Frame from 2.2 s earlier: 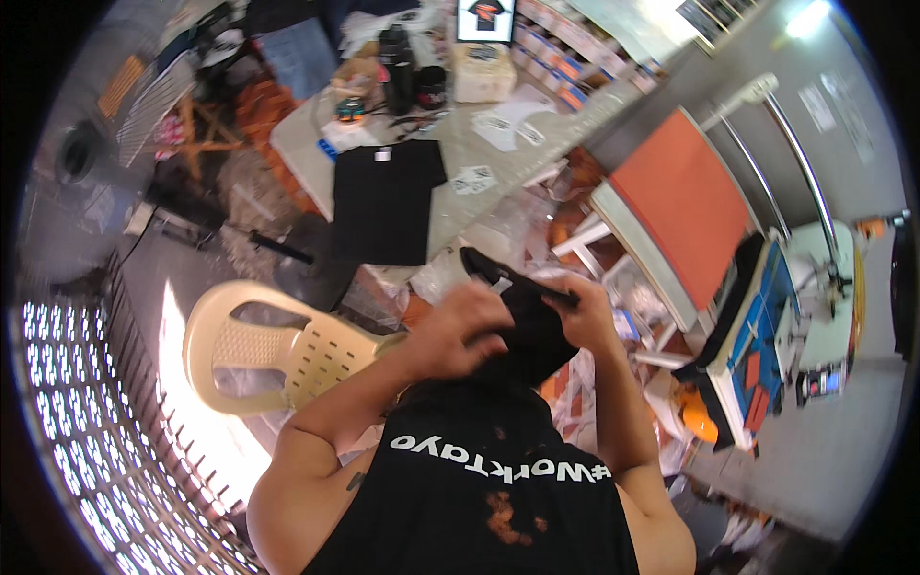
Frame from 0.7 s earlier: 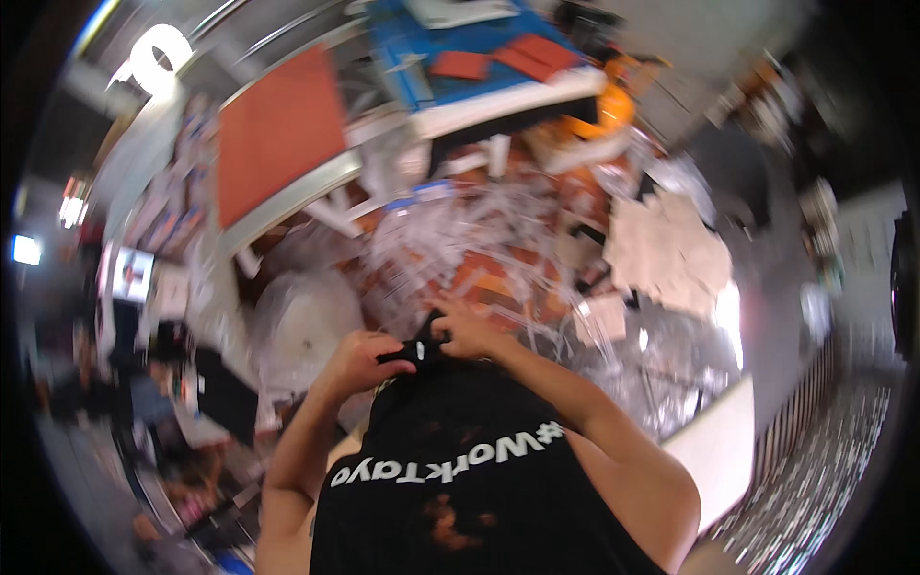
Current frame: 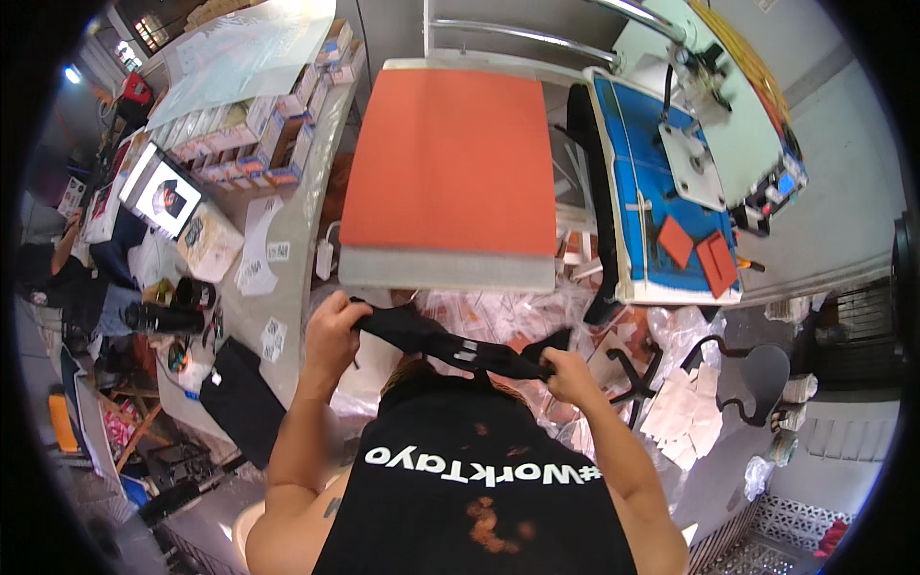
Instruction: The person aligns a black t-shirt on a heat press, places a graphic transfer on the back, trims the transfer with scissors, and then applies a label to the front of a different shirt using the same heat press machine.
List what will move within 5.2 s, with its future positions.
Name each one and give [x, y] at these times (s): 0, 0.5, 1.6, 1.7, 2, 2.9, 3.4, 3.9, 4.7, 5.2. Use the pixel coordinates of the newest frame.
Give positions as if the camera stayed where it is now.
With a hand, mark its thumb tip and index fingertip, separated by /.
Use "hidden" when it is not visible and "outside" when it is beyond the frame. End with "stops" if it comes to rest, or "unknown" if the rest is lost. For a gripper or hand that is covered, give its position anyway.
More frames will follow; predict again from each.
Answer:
plain black t-shirt with white neck tag: [457, 349] [452, 307] [449, 206] [448, 208] [443, 227] stops
small red square pad: [676, 241] [676, 241] [676, 241] [676, 241] [676, 241] [633, 193] [397, 180] [449, 118] hidden hidden
left hand: [354, 323]/[364, 312] [313, 267]/[318, 257] [320, 199]/[322, 214] [317, 205]/[319, 220] [308, 236]/[315, 250] [350, 201]/[347, 191] [379, 169]/[383, 161] [436, 113]/[443, 107] [430, 142]/[423, 137] [433, 138]/[433, 127]
right hand: [544, 378]/[548, 369] [586, 319]/[586, 309] [590, 237]/[578, 241] [591, 242]/[579, 245] [583, 272]/[570, 275] [629, 211]/[644, 207] [468, 135]/[478, 125] [466, 144]/[466, 139] [471, 142]/[470, 137] [470, 139]/[474, 130]

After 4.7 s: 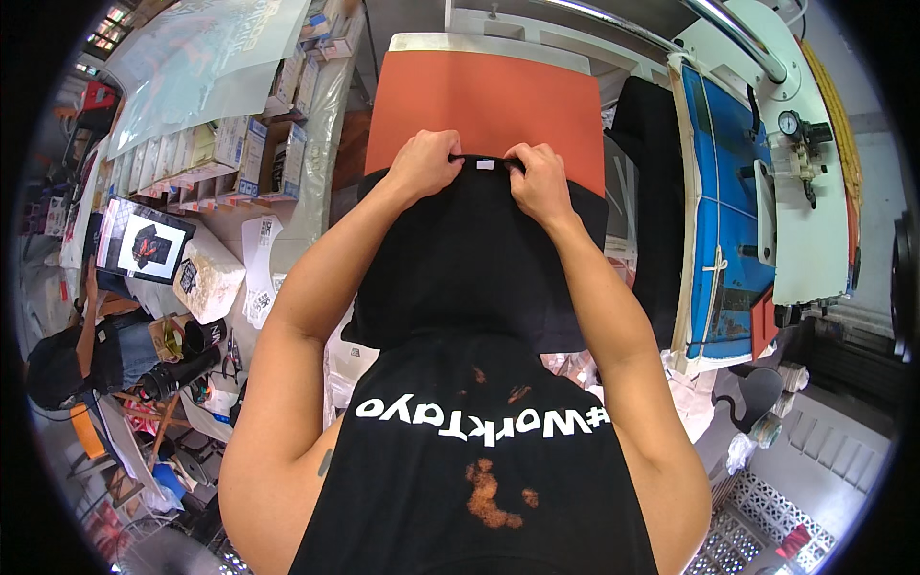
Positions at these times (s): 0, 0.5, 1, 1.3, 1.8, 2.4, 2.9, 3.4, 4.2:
small logo label transfer: hidden hidden hidden hidden [294, 370] [294, 370] [294, 370] [296, 365] [313, 309]
left hand: [459, 161]/[449, 154] [463, 158]/[463, 144] [457, 212]/[465, 161] [462, 203]/[474, 161] [467, 201]/[475, 140] [286, 299]/[285, 293] [268, 331]/[266, 328] [307, 364]/[285, 353] [300, 302]/[305, 296]
right hand: [512, 165]/[511, 159] [511, 161]/[515, 150] [492, 211]/[503, 171] [482, 205]/[485, 183] [475, 202]/[479, 177] [477, 190]/[480, 163] [481, 185]/[483, 160] [477, 183]/[482, 158] [482, 215]/[479, 203]

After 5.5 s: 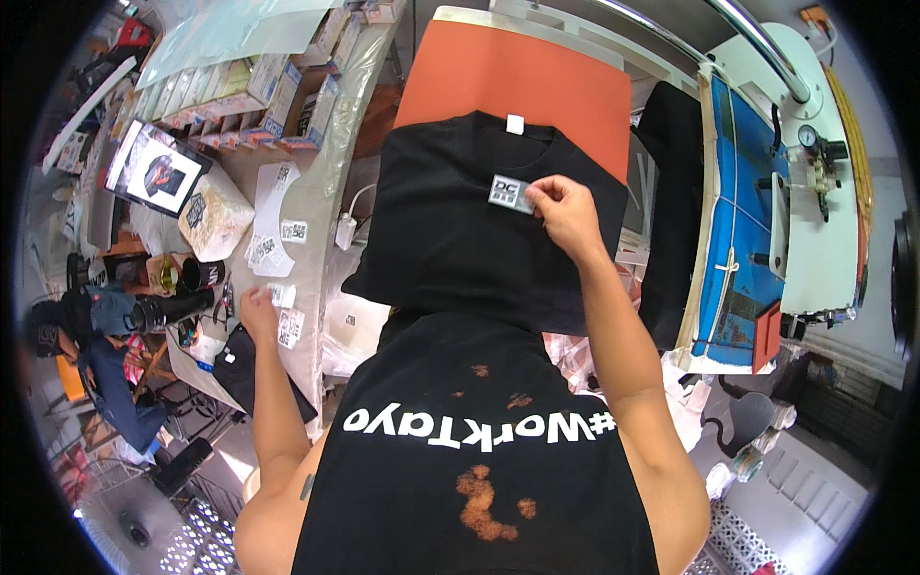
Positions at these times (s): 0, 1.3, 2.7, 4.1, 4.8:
small logo label transfer: [510, 194] [513, 147] [516, 147] [491, 174] hidden
blue heat press head with control box: [773, 227] [773, 227] [773, 227] [633, 217] [589, 260]
left hand: [268, 291]/[256, 287] [486, 178]/[496, 162] [488, 153]/[500, 151] [350, 305]/[353, 303] [445, 354]/[442, 350]
right hand: [529, 191]/[529, 193] [530, 190]/[527, 168] [536, 172]/[535, 161] [658, 269]/[773, 265] [680, 301]/[708, 286]

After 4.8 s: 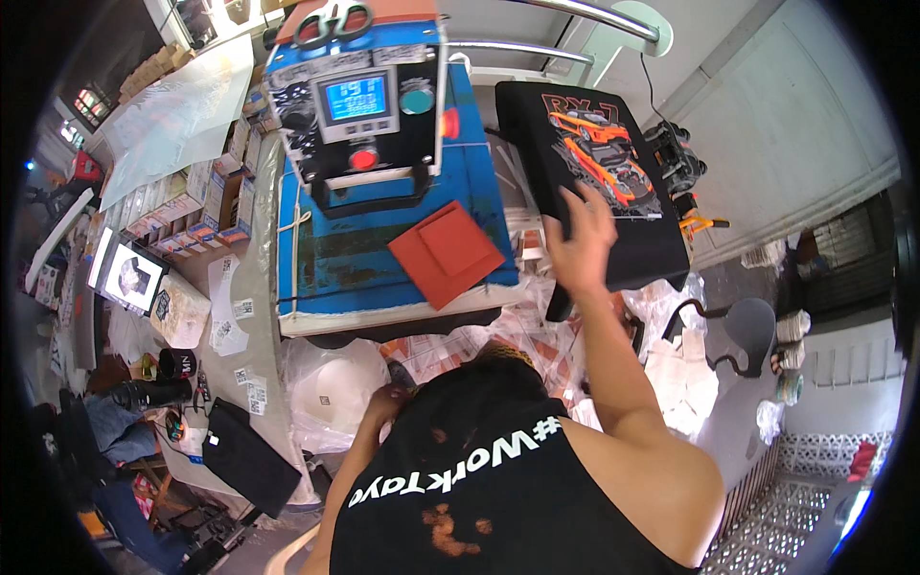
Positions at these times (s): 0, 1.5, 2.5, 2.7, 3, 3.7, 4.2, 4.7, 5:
blue heat press head with control box: [377, 165] [377, 165] [377, 165] [377, 165] [377, 165] [377, 165] [361, 195] [364, 168] [362, 163]
black t-shirt with orange RX-7 car print: [601, 165] outside [623, 551] [625, 548] [625, 548] [625, 548] hidden hidden hidden

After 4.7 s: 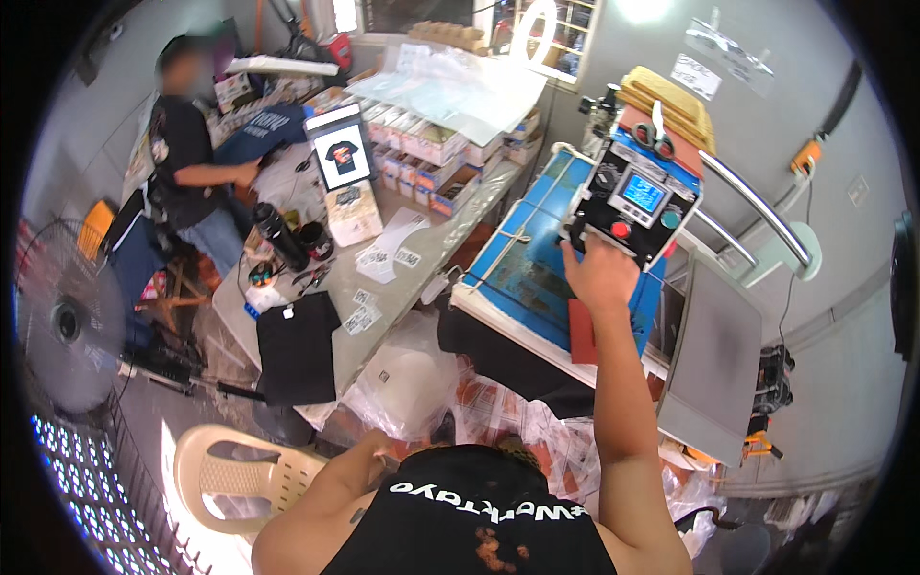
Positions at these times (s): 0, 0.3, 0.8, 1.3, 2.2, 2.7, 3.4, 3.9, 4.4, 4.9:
small red square pad: hidden hidden hidden hidden hidden hidden hidden hidden [705, 334] [717, 354]
blue heat press head with control box: [597, 237] [599, 234] [600, 234] [599, 232] [596, 234] [608, 238] [699, 286] [742, 328] [746, 337] [759, 316]
left hand: [395, 442]/[394, 445] [426, 436]/[426, 438] [426, 433]/[426, 436] [433, 433]/[434, 434] [420, 465]/[422, 465] [420, 479]/[423, 478] [513, 281]/[517, 275] [573, 239]/[571, 237] [698, 301]/[702, 300] [559, 252]/[566, 243]
right hand: [567, 245]/[590, 242] [564, 248]/[582, 245] [566, 251]/[580, 240] [567, 253]/[578, 245] [564, 252]/[575, 241] [580, 259]/[588, 248] [710, 338]/[722, 348] [753, 368]/[764, 380] [761, 381]/[774, 388] [737, 330]/[746, 335]

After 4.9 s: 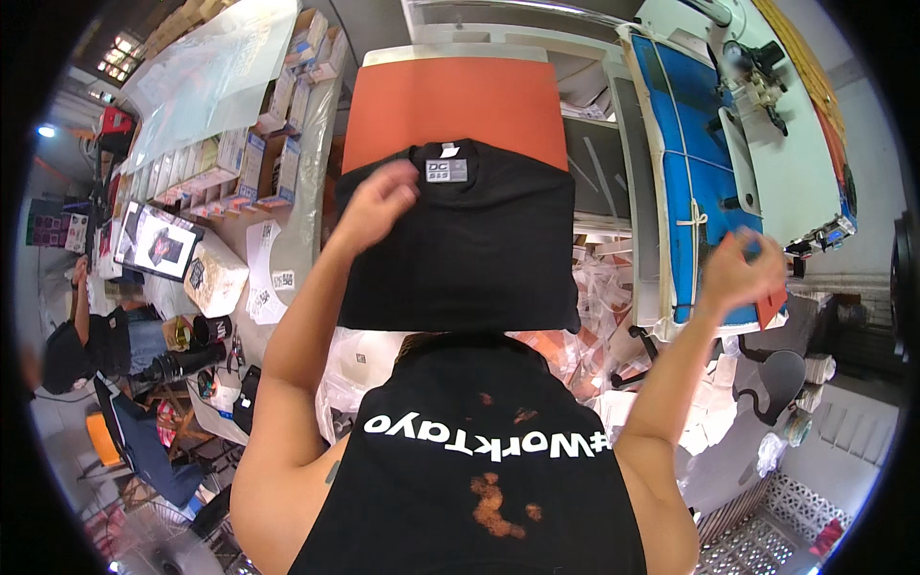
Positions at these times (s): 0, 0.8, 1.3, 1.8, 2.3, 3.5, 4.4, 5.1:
plain black t-shirt with white neck tag: [460, 244] [451, 242] [436, 247] [453, 167] [457, 172] [452, 190] [448, 206] [454, 171]
small red square pad: [692, 219] [729, 266] stops
small logo label transfer: [446, 171] [446, 171] [450, 180] [466, 36] [463, 47] [450, 43] hidden [454, 43]
left hand: [411, 195]/[415, 173] [395, 185]/[393, 167] [296, 203]/[301, 199] [315, 61]/[313, 60] [348, 63]/[344, 64] [335, 282]/[346, 284] [323, 285]/[335, 274] [430, 108]/[430, 91]
right hand: [717, 211]/[732, 216] [493, 186]/[502, 157] [612, 213]/[614, 207] [616, 57]/[618, 58] [576, 60]/[577, 60] [593, 269]/[583, 269] [604, 280]/[595, 278] [477, 107]/[486, 84]

